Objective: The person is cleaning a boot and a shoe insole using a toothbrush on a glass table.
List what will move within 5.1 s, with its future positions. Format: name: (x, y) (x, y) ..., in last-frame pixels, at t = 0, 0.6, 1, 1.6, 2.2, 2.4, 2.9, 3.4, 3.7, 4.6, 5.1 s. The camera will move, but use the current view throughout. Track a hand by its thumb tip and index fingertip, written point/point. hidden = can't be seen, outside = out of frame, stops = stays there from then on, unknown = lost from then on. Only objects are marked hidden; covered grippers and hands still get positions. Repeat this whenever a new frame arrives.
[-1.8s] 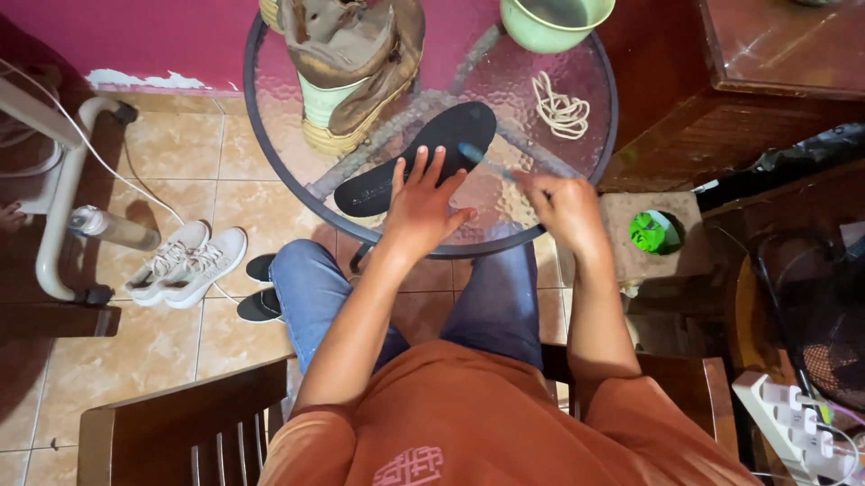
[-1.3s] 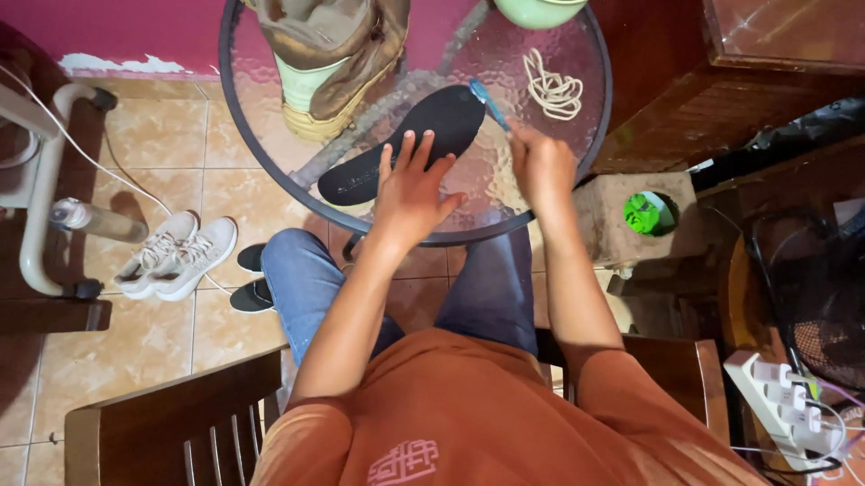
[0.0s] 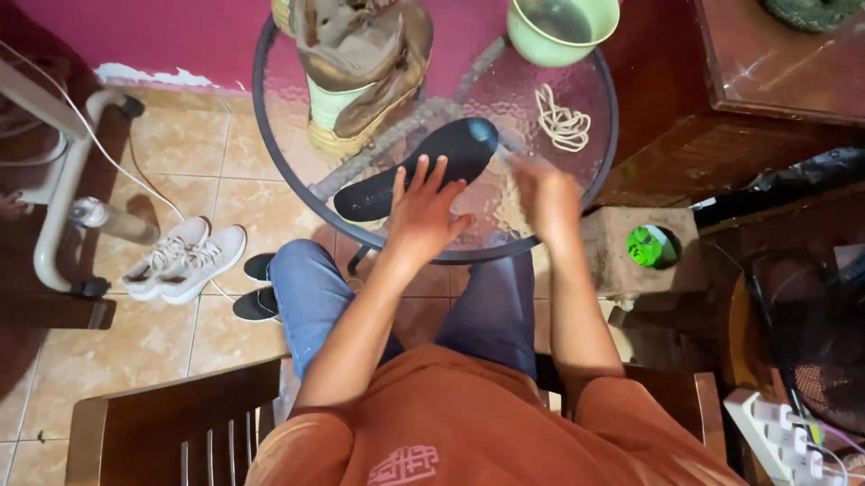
black insole with yellow underside: (418, 170) (419, 168) (418, 171) (419, 170) (416, 170) (418, 169) (424, 168) (438, 155) (443, 153) stops
blue toothbrush: (503, 154) (476, 151) (503, 148) (508, 140) (514, 159) (513, 168) (517, 167) (524, 146) (530, 152) (510, 151) (478, 182)
left hand: (472, 217)/(463, 183) (475, 216)/(463, 181) (476, 216)/(463, 181) (475, 215)/(463, 181) (474, 215)/(462, 181) (474, 216)/(462, 182) (431, 232)/(419, 201) (422, 191)/(419, 183) (423, 195)/(420, 184) (434, 194)/(425, 177) (429, 213)/(412, 186)
right hand: (514, 171)/(510, 162) (485, 168)/(478, 160) (508, 166)/(505, 163) (522, 162)/(516, 148) (531, 185)/(521, 172) (531, 193)/(525, 187) (531, 189)/(527, 176) (542, 174)/(532, 156) (547, 179)/(540, 168) (526, 177)/(521, 172) (495, 212)/(501, 211)

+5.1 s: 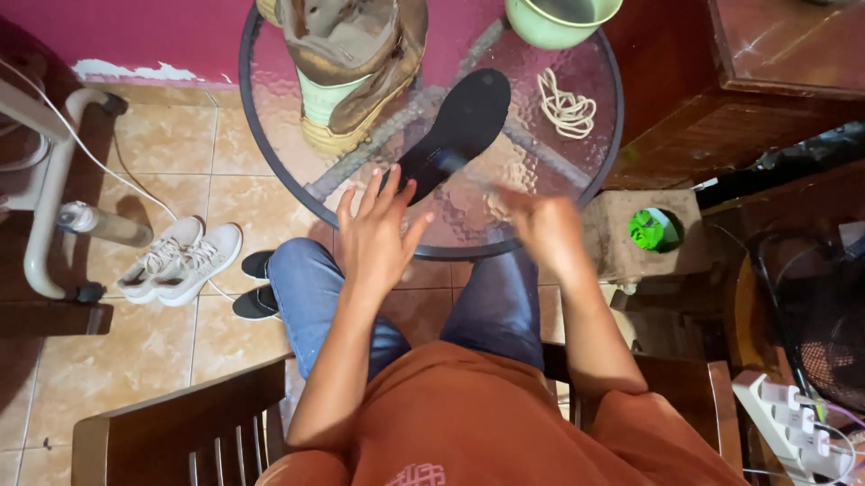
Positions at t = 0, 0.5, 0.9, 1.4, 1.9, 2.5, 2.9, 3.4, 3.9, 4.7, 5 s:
black insole with yellow underside: (446, 144) (451, 136) (449, 137) (453, 138) (453, 140) (461, 135) stops
blue toothbrush: (480, 177) (488, 169) (460, 188) (506, 156) (468, 182) (469, 185) (455, 202) (444, 213) (462, 197) (465, 164) (458, 159)
left hand: (431, 212)/(413, 185) (425, 198)/(415, 186) (419, 207)/(408, 181) (416, 205)/(415, 201) (414, 204)/(410, 202) (417, 203)/(397, 180) (416, 210)/(409, 192) (428, 227)/(411, 206) (428, 228)/(398, 196) (425, 225)/(416, 200) (424, 226)/(415, 199)
right hand: (499, 208)/(505, 206) (499, 183)/(499, 191) (485, 217)/(480, 214) (522, 188)/(520, 193) (494, 213)/(489, 214) (496, 219)/(483, 209) (486, 228)/(476, 226) (474, 240)/(466, 237) (482, 229)/(475, 227) (494, 184)/(484, 176) (487, 183)/(473, 170)

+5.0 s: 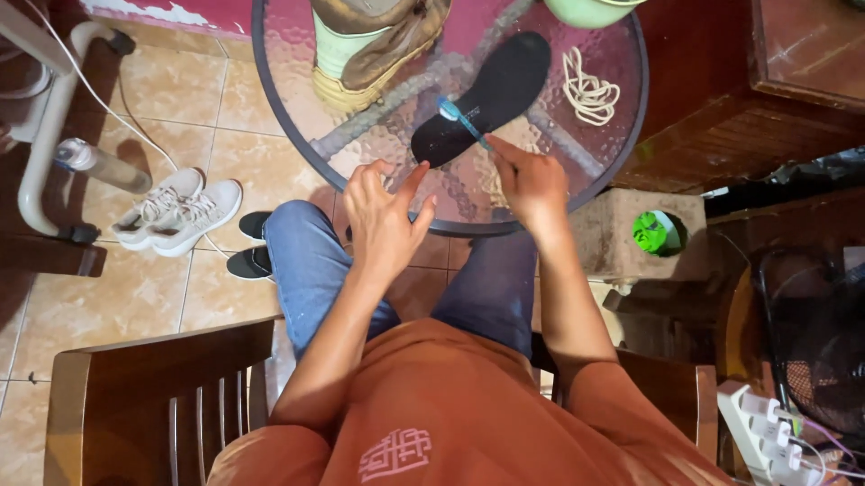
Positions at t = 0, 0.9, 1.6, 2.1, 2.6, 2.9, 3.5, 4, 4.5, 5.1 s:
black insole with yellow underside: (481, 103) (484, 106) (486, 105) (484, 102) (481, 109) (475, 116) (474, 120) (463, 124) stops
blue toothbrush: (473, 131) (449, 164) (459, 144) (503, 106) (466, 138) (505, 110) (497, 117) (512, 102) (467, 130) (469, 127)
left hand: (430, 196)/(424, 167) (431, 196)/(422, 167) (431, 199)/(425, 166) (436, 196)/(434, 158) (448, 173)/(432, 169) (444, 180)/(426, 172) (455, 180)/(447, 151) (439, 174)/(438, 153) (435, 173)/(428, 150) (440, 167)/(431, 151)
right hand: (500, 160)/(487, 145) (483, 186)/(468, 175) (483, 173)/(475, 169) (521, 130)/(510, 116) (499, 166)/(485, 153) (518, 138)/(509, 129) (508, 139)/(505, 147) (525, 124)/(517, 120) (491, 151)/(481, 142) (495, 148)/(486, 132)

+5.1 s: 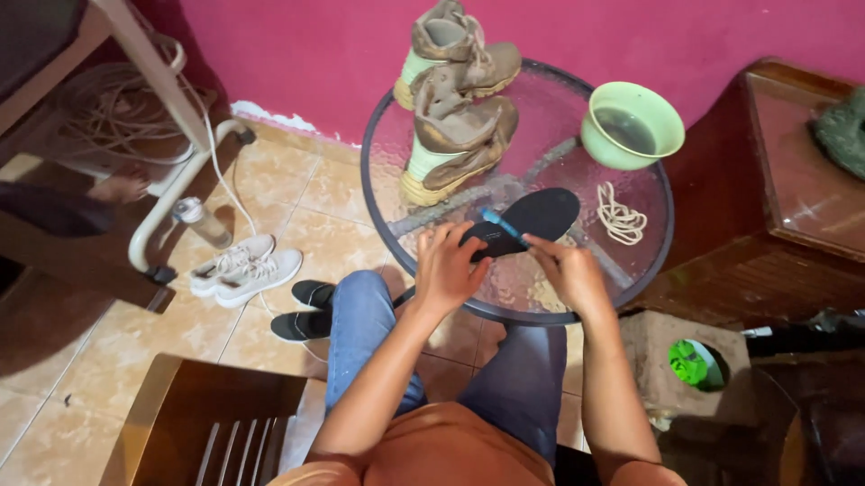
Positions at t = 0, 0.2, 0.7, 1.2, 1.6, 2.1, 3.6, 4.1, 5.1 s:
blue toothbrush: (515, 234) (544, 219) (552, 223) (545, 231) (569, 222) (543, 240) (545, 238) (566, 228) (533, 220)
right hand: (535, 253)/(528, 240) (553, 238)/(548, 228) (562, 238)/(557, 235) (554, 253)/(549, 244) (572, 240)/(569, 244) (557, 263)/(550, 249) (561, 259)/(554, 245) (574, 249)/(568, 244) (545, 237)/(539, 228)

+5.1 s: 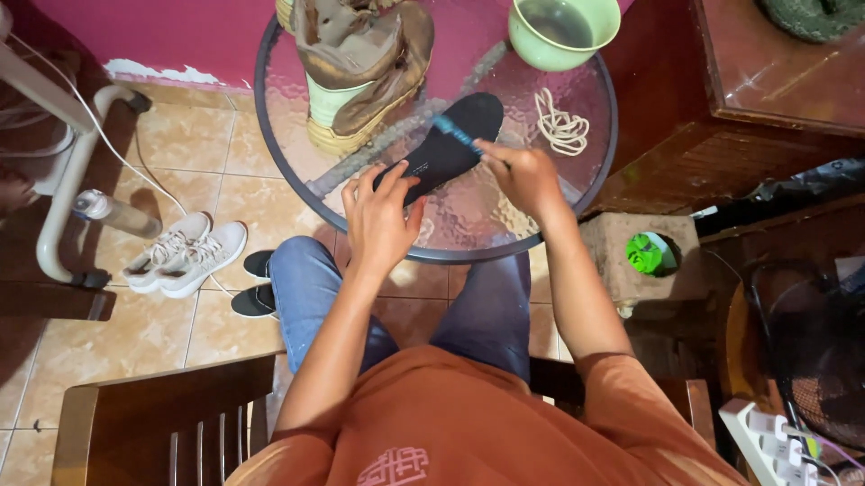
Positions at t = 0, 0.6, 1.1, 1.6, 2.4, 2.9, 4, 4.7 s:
black insole with yellow underside: (437, 155) (446, 151) (445, 129) (432, 144) (434, 136) stops
blue toothbrush: (468, 142) (557, 87) (550, 90) (501, 129) (485, 121) (483, 113) (482, 122) (478, 128)
left hand: (422, 200)/(415, 185) (407, 150)/(408, 140) (406, 165)/(420, 152) (424, 190)/(412, 170) (415, 186)/(413, 172) (416, 190)/(412, 172) (410, 193)/(402, 178) (410, 193)/(401, 178)
right hand: (483, 159)/(476, 151) (560, 119)/(562, 99) (553, 125)/(555, 104) (510, 146)/(506, 141) (498, 139)/(493, 138) (498, 131)/(491, 128) (498, 141)/(490, 128) (492, 143)/(486, 136)

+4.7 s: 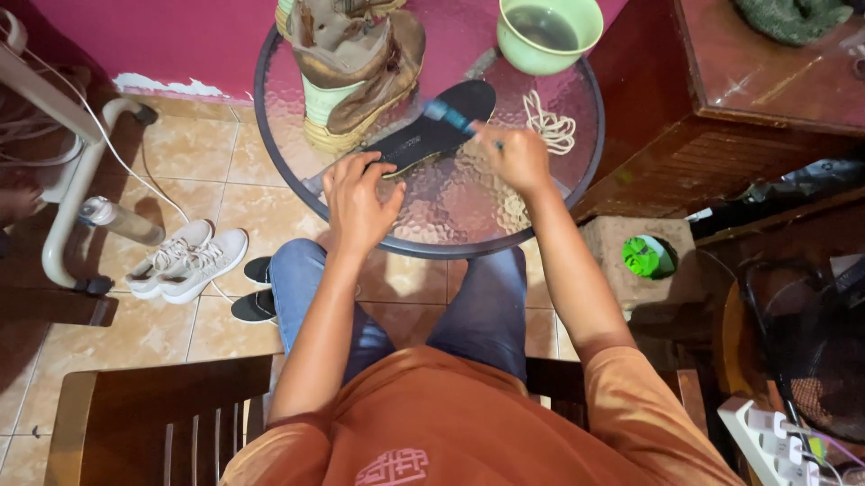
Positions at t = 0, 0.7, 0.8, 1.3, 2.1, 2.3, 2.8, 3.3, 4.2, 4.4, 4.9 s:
blue toothbrush: (466, 127) (494, 126) (460, 153) (482, 137) (485, 140) (481, 139) (477, 152) (481, 142) (487, 145) (484, 138) (491, 134)
left hand: (401, 188)/(392, 173) (397, 184)/(394, 177) (395, 184)/(393, 177) (395, 187)/(391, 177) (388, 179)/(379, 172) (391, 179)/(375, 172) (378, 186)/(358, 177) (473, 259)/(459, 269) (419, 312)/(417, 310) (425, 314)/(422, 316) (440, 288)/(451, 281)
right hand: (480, 141)/(474, 134) (502, 144)/(509, 151) (480, 173)/(482, 179) (497, 158)/(495, 144) (496, 153)/(493, 138) (493, 154)/(490, 138) (492, 163)/(487, 148) (498, 160)/(492, 144) (507, 169)/(500, 149) (501, 160)/(494, 146) (505, 156)/(498, 139)

